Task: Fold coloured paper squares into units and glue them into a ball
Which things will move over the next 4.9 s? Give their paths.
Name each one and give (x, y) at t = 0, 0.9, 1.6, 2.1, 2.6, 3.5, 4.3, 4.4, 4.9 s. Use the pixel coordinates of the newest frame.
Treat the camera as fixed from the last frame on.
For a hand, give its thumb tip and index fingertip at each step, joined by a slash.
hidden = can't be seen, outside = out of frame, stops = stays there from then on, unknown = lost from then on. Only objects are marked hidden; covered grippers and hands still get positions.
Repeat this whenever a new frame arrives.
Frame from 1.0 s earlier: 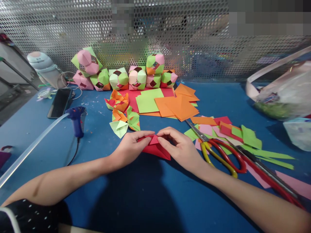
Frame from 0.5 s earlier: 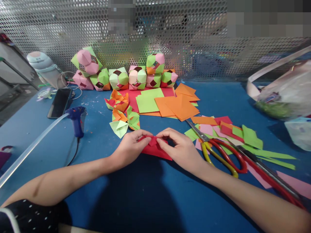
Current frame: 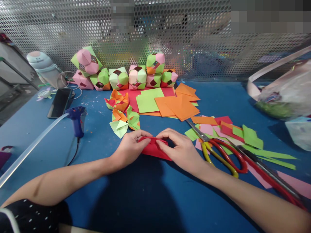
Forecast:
red folded paper unit: (155, 148) (155, 149) (156, 150) (154, 148) (153, 150) (154, 156) (153, 145) (153, 145) (153, 149)
left hand: (150, 140)/(153, 140) (149, 141)/(156, 140) (152, 142)/(157, 139) (150, 139)/(152, 142) (148, 145)/(148, 143) (150, 149)/(150, 145) (148, 138)/(146, 138) stops
right hand: (160, 140)/(158, 142) (161, 140)/(155, 142) (160, 140)/(154, 139) (159, 139)/(158, 141) (159, 139)/(157, 141) (157, 141)/(155, 146) (161, 136)/(164, 137) (161, 137)/(163, 138) (161, 140)/(155, 141)

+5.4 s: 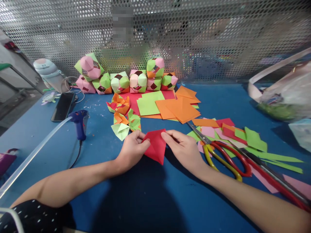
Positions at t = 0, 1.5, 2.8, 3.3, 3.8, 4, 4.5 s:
red folded paper unit: (156, 146) (157, 151) (155, 153) (156, 151) (157, 160) (156, 157) (155, 147)
left hand: (151, 140)/(146, 142) (152, 143)/(148, 145) (151, 145)/(149, 145) (149, 143)/(147, 144) (153, 148)/(152, 150) (152, 147)/(150, 147) (150, 142)/(148, 138)
right hand: (161, 136)/(160, 139) (157, 142)/(155, 140) (156, 143)/(156, 143) (157, 141)/(156, 145) (156, 142)/(154, 146) (155, 143)/(154, 142) (160, 139)/(158, 143)

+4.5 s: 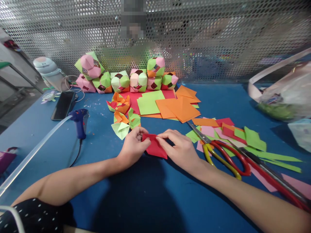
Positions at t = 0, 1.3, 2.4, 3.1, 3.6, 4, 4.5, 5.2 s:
red folded paper unit: (155, 146) (155, 139) (152, 144) stops
left hand: (150, 141)/(148, 137) (148, 138)/(143, 136) (152, 143)/(149, 141) (152, 143)/(148, 142) (154, 144)/(150, 142) (156, 145)/(152, 143) (152, 144)/(150, 141) (160, 143)/(153, 141)
right hand: (160, 138)/(158, 142) (157, 142)/(160, 129) (161, 143)/(158, 145) (157, 139)/(155, 140) (156, 139)/(158, 141) (157, 138)/(160, 141) (161, 138)/(158, 142) (162, 138)/(165, 145)

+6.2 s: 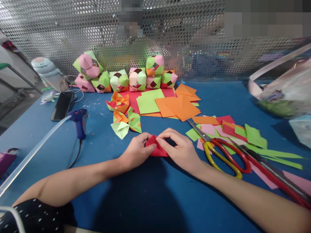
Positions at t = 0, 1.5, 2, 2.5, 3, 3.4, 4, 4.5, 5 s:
red folded paper unit: (156, 147) (150, 142) (155, 147) (155, 146) (153, 145) (150, 137) (154, 144) (154, 146) (153, 143)
left hand: (156, 145)/(155, 145) (155, 136)/(154, 137) (160, 142)/(155, 144) (156, 136)/(155, 137) (152, 136)/(149, 137) (148, 131)/(143, 134) (156, 136)/(157, 134) (157, 139)/(159, 138) (155, 140)/(156, 134)
right hand: (160, 139)/(159, 143) (156, 137)/(158, 142) (159, 137)/(156, 142) (157, 136)/(154, 140) (157, 137)/(154, 141) (159, 135)/(159, 142) (155, 137)/(164, 146) (156, 139)/(165, 148) (155, 138)/(163, 147)

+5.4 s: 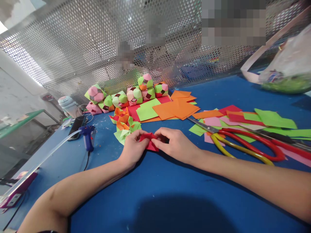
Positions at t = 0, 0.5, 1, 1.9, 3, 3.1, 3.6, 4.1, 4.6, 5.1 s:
red folded paper unit: (151, 142) (155, 146) (155, 148) (152, 140) (157, 135) (157, 135) (158, 132) (157, 134) (159, 122) (159, 120)
pale green folded paper unit: (121, 136) (121, 136) (121, 136) (121, 136) (121, 136) (123, 141) (121, 133) (139, 138) (140, 137) (138, 135)
left hand: (149, 140)/(150, 137) (152, 143)/(154, 141) (153, 144)/(154, 142) (150, 141)/(150, 139) (125, 133)/(129, 131) (126, 135)/(129, 134) (124, 131)/(121, 131) (143, 135)/(140, 136) (140, 135)/(137, 136) (139, 137)/(135, 136)
right hand: (154, 139)/(156, 142) (155, 138)/(156, 141) (156, 138)/(155, 142) (158, 136)/(161, 141) (160, 131)/(163, 135) (160, 131)/(163, 135) (162, 128)/(165, 133) (158, 131)/(161, 138) (164, 120)/(165, 124) (165, 117)/(167, 122)

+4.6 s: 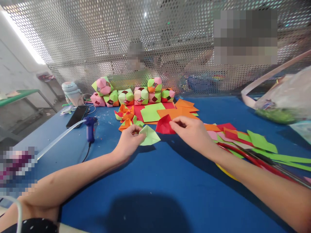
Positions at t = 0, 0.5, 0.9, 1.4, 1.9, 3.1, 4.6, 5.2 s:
red folded paper unit: (165, 126) (166, 123) (158, 133) (157, 142) (153, 136) (156, 140) (153, 146) (149, 143)
pale green folded paper unit: (149, 136) (147, 134) (152, 140) (151, 139) (150, 142) (145, 138) (155, 154) (155, 146)
left hand: (147, 134)/(143, 135) (145, 136)/(141, 134) (149, 139)/(144, 139) (149, 139)/(144, 132) (152, 143)/(154, 135) (155, 144)/(154, 132) (155, 142)/(149, 139) (152, 141)/(149, 139)
right hand: (171, 124)/(171, 128) (172, 122)/(173, 126) (162, 132)/(161, 137) (159, 137)/(157, 140) (160, 134)/(157, 136) (161, 133)/(159, 134) (159, 138)/(159, 137) (155, 141)/(158, 146)

